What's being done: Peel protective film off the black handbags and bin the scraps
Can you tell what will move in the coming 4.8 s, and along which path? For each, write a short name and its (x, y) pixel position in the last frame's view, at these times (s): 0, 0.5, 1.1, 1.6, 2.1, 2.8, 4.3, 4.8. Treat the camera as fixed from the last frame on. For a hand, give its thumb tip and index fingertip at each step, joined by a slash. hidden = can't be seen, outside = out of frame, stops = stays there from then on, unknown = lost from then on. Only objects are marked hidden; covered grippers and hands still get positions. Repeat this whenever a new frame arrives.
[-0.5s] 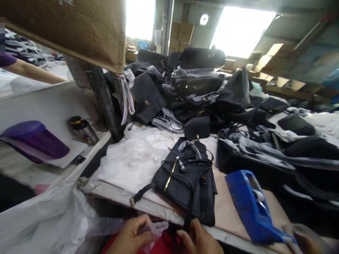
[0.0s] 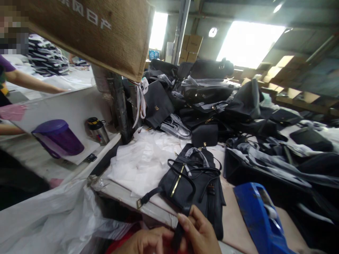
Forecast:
translucent plastic strap sleeve: (162, 248) (154, 248) (149, 243) (150, 245) (151, 250) (146, 238) hidden hidden
left hand: outside outside outside/(146, 249) outside/(152, 248) (154, 240)/outside (149, 218)/(149, 236) unknown
right hand: (180, 215)/(179, 221) (187, 200)/(183, 199) (188, 211)/(186, 204) (170, 224)/(167, 222) (164, 227)/(160, 218) (157, 220)/(157, 228) unknown

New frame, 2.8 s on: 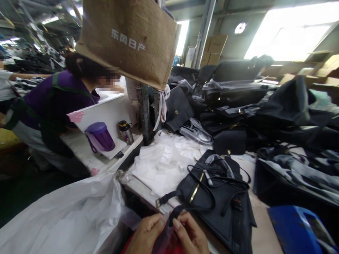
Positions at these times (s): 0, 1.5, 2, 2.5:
black backpack-style handbag with gold zipper: (215, 194) hidden hidden (216, 174)

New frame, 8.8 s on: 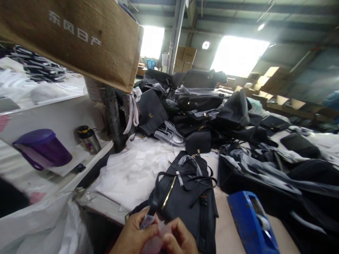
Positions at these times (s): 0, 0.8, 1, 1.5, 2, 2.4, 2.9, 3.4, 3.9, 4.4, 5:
black backpack-style handbag with gold zipper: (185, 196) (183, 192) (184, 192) (185, 191) (187, 191) (187, 192) (188, 194) (187, 194) (187, 191) (188, 193) (198, 209)
translucent plastic strap sleeve: (148, 221) (142, 222) (144, 221) (147, 222) (148, 225) (150, 227) (154, 230) (146, 229) (143, 227) (141, 227) (148, 210)
translucent plastic strap sleeve: (158, 238) (151, 239) (152, 239) (155, 239) (157, 242) (160, 244) (165, 249) (153, 250) (153, 241) (146, 246) (159, 225)
left hand: (163, 228)/(155, 229) (157, 223)/(156, 223) (158, 223)/(159, 221) (161, 222)/(160, 223) (165, 224)/(162, 225) (167, 226)/(165, 227) (173, 233)/(172, 226) (163, 228)/(163, 226) (158, 225)/(158, 219) (156, 221)/(157, 224) (165, 209)/(164, 213)
right hand: (169, 231)/(167, 233) (179, 223)/(175, 223) (177, 225)/(173, 226) (180, 228)/(177, 230) (183, 226)/(180, 229) (182, 229)/(179, 232) (173, 244)/(165, 228) (179, 231)/(174, 233) (166, 232)/(168, 230) (171, 234)/(172, 238) (181, 206)/(185, 214)

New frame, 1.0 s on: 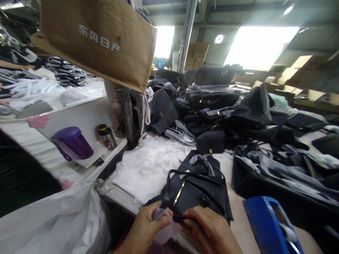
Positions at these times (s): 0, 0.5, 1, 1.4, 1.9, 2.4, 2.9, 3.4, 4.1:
black backpack-style handbag with gold zipper: (196, 190) (197, 190) (199, 190) (199, 191) (200, 193) (199, 193) (199, 190) (200, 192) (212, 207)
translucent plastic strap sleeve: (157, 214) (160, 215) (161, 218) (163, 220) (167, 223) (160, 221) (156, 219) (155, 219) (163, 203)
translucent plastic strap sleeve: (165, 231) (168, 232) (170, 235) (173, 237) (178, 242) (167, 242) (166, 233) (160, 237) (173, 217)
left hand: (171, 217)/(171, 216) (174, 217)/(172, 218) (177, 219)/(175, 220) (179, 221)/(177, 222) (186, 228)/(185, 222) (176, 222)/(175, 221) (171, 219)/(171, 214) (169, 215)/(169, 218) (179, 203)/(178, 208)
right hand: (189, 222)/(185, 222) (193, 225)/(189, 226) (196, 224)/(192, 225) (194, 226)/(192, 229) (185, 240)/(177, 223) (191, 228)/(186, 229) (178, 227)/(180, 226) (184, 229)/(184, 234) (194, 203)/(199, 211)

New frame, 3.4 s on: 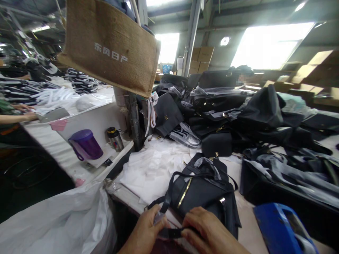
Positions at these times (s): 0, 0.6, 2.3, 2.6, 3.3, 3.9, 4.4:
black backpack-style handbag with gold zipper: (204, 193) (214, 207) (208, 191) (205, 193) (202, 192) (200, 194) (199, 191)
translucent plastic strap sleeve: (158, 217) (165, 200) (159, 185) (156, 196) (149, 206) (146, 213) (150, 208)
translucent plastic strap sleeve: (163, 235) (175, 215) (153, 217) (158, 223) (150, 225) (142, 237) (151, 228)
left hand: (172, 215)/(173, 218) (181, 201)/(180, 206) (172, 186)/(167, 192) (170, 200)/(165, 206) (152, 200)/(156, 208) (153, 207)/(153, 212) (157, 209)/(154, 209)
right hand: (187, 230)/(187, 235) (196, 202)/(201, 211) unknown

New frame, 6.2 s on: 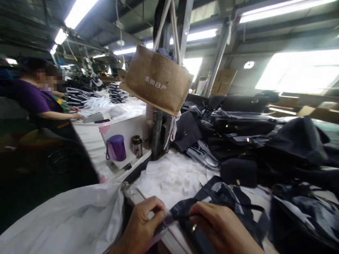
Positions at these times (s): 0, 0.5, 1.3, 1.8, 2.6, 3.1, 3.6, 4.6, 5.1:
black backpack-style handbag with gold zipper: (220, 215) (221, 215) (222, 210) (230, 209) (244, 226) (239, 226) (228, 212) (232, 212) (232, 210)
translucent plastic strap sleeve: (160, 226) (159, 225) (158, 207) (178, 200) (164, 214) (191, 211) (163, 212) (192, 197) (202, 192)
translucent plastic strap sleeve: (157, 236) (157, 234) (154, 216) (175, 209) (165, 231) (191, 230) (171, 217) (193, 201) (201, 196)
left hand: (167, 212)/(166, 221) (166, 212)/(163, 220) (167, 189)/(162, 196) (186, 185)/(182, 189) (203, 173)/(203, 175) (213, 182)/(210, 183) (195, 177)/(193, 181) unknown
right hand: (192, 218)/(190, 225) (194, 222)/(189, 217) (197, 203)/(181, 184) (202, 191)/(190, 185) (216, 184)/(205, 164) (217, 190)/(202, 172) (211, 194)/(201, 184) (206, 196)/(203, 194) (213, 198)/(208, 196)

